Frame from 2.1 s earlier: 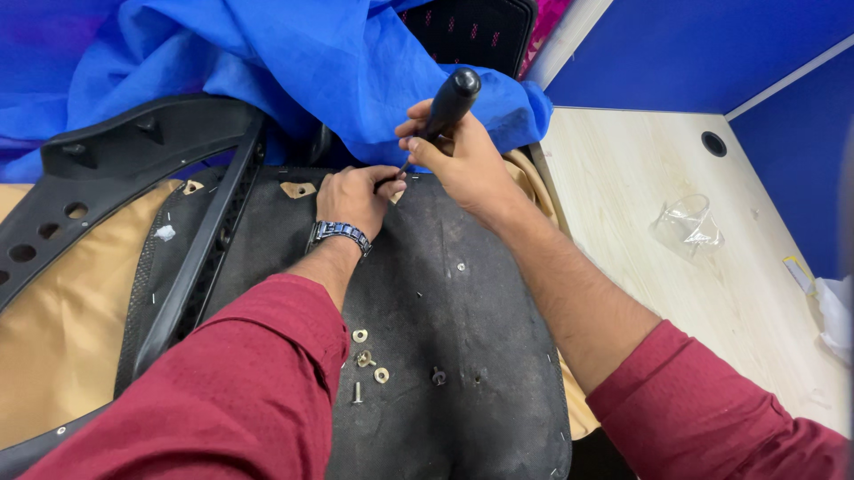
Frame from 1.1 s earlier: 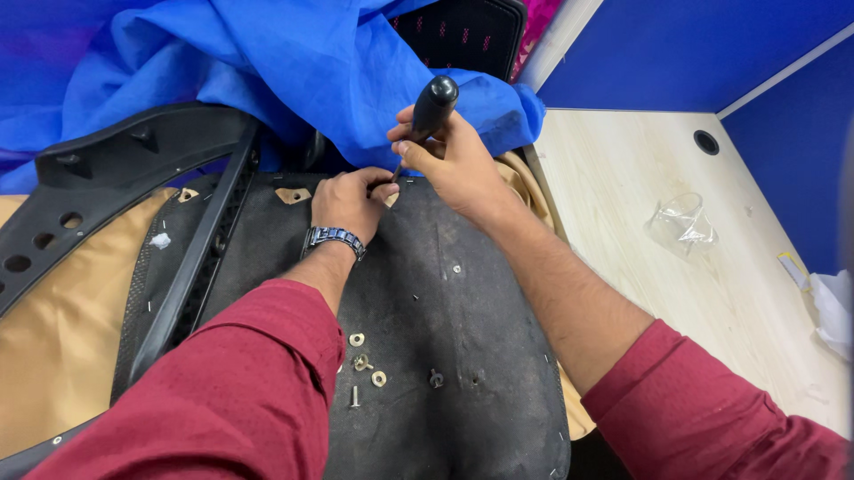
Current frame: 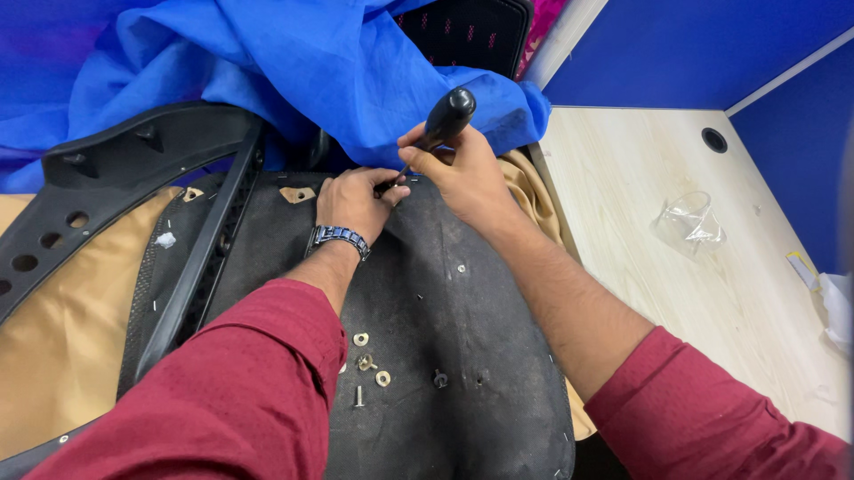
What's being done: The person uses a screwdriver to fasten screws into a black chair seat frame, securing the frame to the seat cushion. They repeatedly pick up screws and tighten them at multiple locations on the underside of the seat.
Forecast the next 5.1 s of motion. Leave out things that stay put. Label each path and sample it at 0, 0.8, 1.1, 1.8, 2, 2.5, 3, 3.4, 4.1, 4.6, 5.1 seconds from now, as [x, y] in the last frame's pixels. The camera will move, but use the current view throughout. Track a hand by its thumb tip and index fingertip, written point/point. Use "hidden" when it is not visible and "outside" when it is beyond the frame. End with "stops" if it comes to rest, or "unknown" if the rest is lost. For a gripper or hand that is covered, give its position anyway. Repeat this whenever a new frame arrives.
right hand: [403, 153]/[404, 142] [400, 158]/[409, 122] [404, 153]/[407, 141] [406, 156]/[411, 138] [402, 157]/[412, 135] [409, 160]/[413, 130] [404, 161]/[417, 144] [408, 160]/[425, 140] [407, 161]/[423, 134] [398, 161]/[406, 149] [405, 156]/[412, 127]

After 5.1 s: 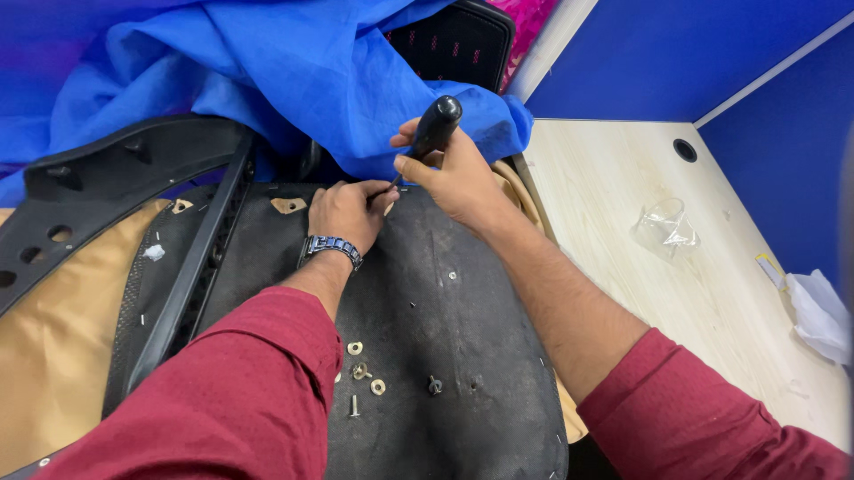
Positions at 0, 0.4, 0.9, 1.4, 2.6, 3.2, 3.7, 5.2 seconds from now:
right hand: [396, 163]/[402, 133] [394, 171]/[395, 153] [395, 163]/[408, 140] [395, 164]/[399, 146] [397, 164]/[408, 143] [389, 171]/[408, 151] [391, 169]/[393, 144] [390, 176]/[402, 148]

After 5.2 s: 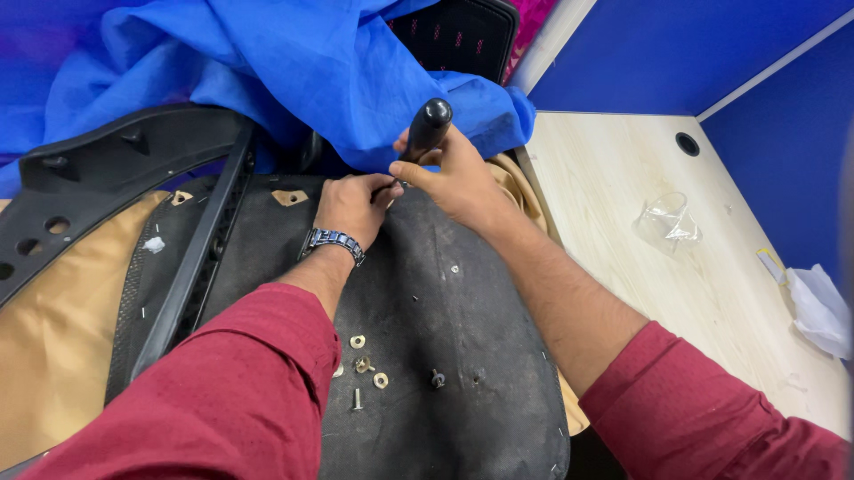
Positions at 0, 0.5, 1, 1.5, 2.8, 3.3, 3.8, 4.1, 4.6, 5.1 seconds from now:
right hand: [394, 168]/[406, 139] [392, 172]/[394, 158] [396, 170]/[406, 150] [392, 171]/[393, 153] [393, 164]/[401, 130] [396, 166]/[408, 144] [397, 170]/[396, 146] [396, 171]/[397, 137] [395, 174]/[403, 155] [396, 173]/[411, 159]

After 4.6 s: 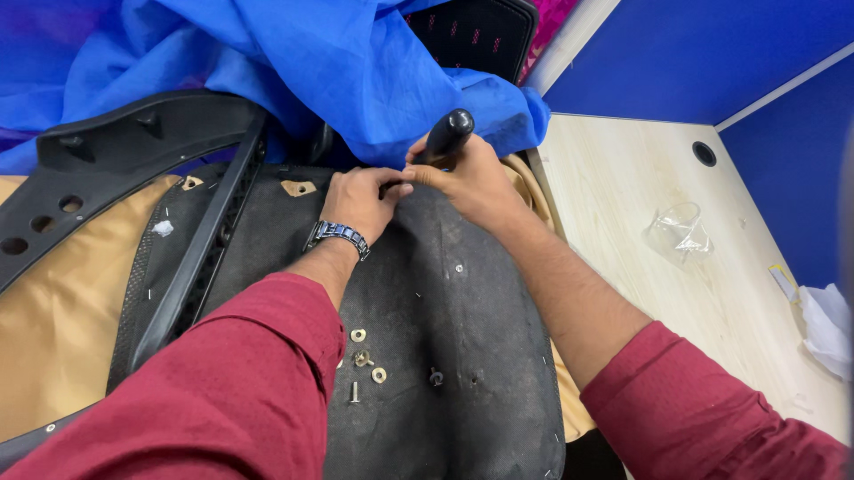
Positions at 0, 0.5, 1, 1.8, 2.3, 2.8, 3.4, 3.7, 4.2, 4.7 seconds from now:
black-handled screwdriver: [440, 143] [444, 141] [431, 124] [424, 124] [428, 127] [427, 131] [426, 131] [423, 123] stops
right hand: [406, 174]/[415, 156] [406, 173]/[422, 160] [405, 165]/[407, 139] [405, 161]/[402, 141] [401, 165]/[419, 139] [396, 169]/[419, 135] [396, 164]/[401, 148] [394, 165]/[392, 135] [404, 161]/[404, 141] [401, 159]/[410, 133]

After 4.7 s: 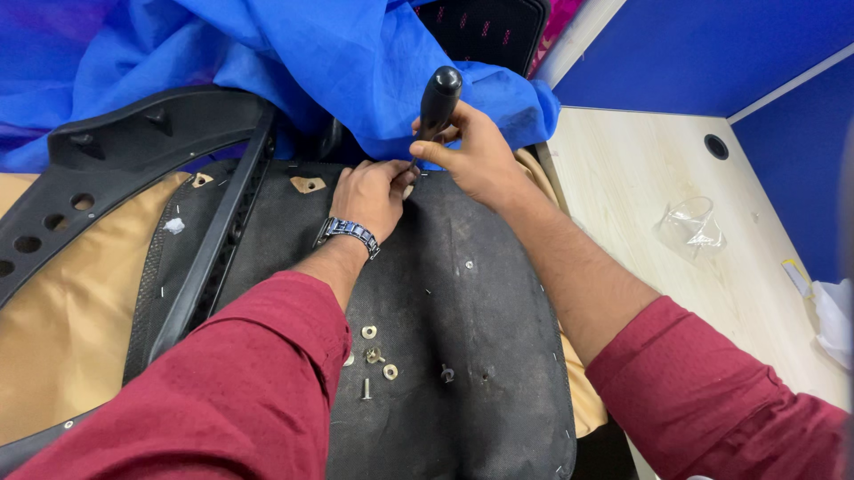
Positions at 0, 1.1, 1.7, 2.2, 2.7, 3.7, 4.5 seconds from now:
black-handled screwdriver: [434, 112] [435, 128] [425, 123] [431, 121] [428, 114] [450, 125] [498, 159]
right hand: [409, 153]/[418, 126] [403, 164]/[425, 135] [403, 162]/[417, 126] [394, 155]/[421, 131] [403, 153]/[417, 122] [412, 155]/[436, 141] [458, 158]/[458, 157]

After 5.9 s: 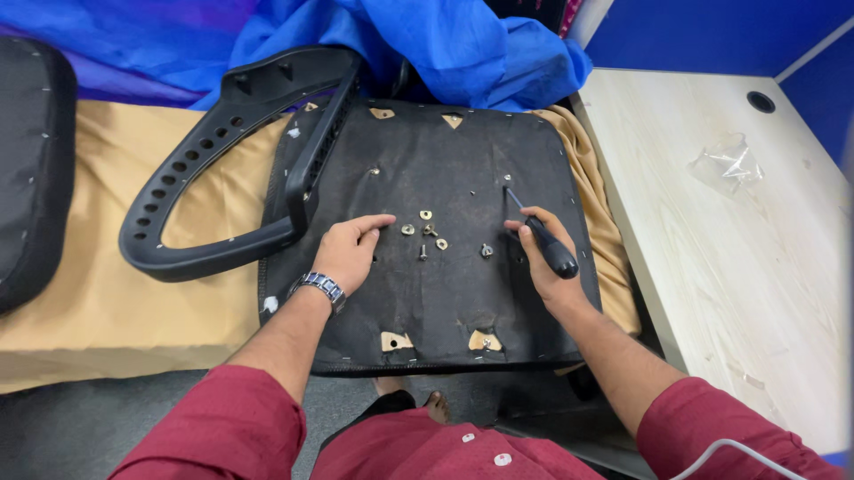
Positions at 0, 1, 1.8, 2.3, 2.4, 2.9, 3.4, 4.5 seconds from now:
black-handled screwdriver: [540, 236] [391, 261] [393, 260] [428, 248] [444, 231] [401, 177] [408, 172] [408, 179]
black plastic chair armrest: [319, 140] [326, 146] [373, 129] [384, 126] [395, 127] [397, 117] [390, 115] [383, 122]
left hand: [375, 229]/[390, 217] [209, 265]/[232, 257] [184, 257]/[217, 269] [242, 264]/[257, 268] [275, 271]/[283, 281] [310, 277]/[266, 276] [286, 261]/[280, 266] [354, 265]/[359, 259]
right hand: [521, 225]/[521, 209] [362, 246]/[380, 239] [361, 234]/[365, 219] [398, 220]/[397, 215] [409, 201]/[415, 188] [357, 157]/[360, 156] [366, 168]/[360, 173] [384, 201]/[389, 187]

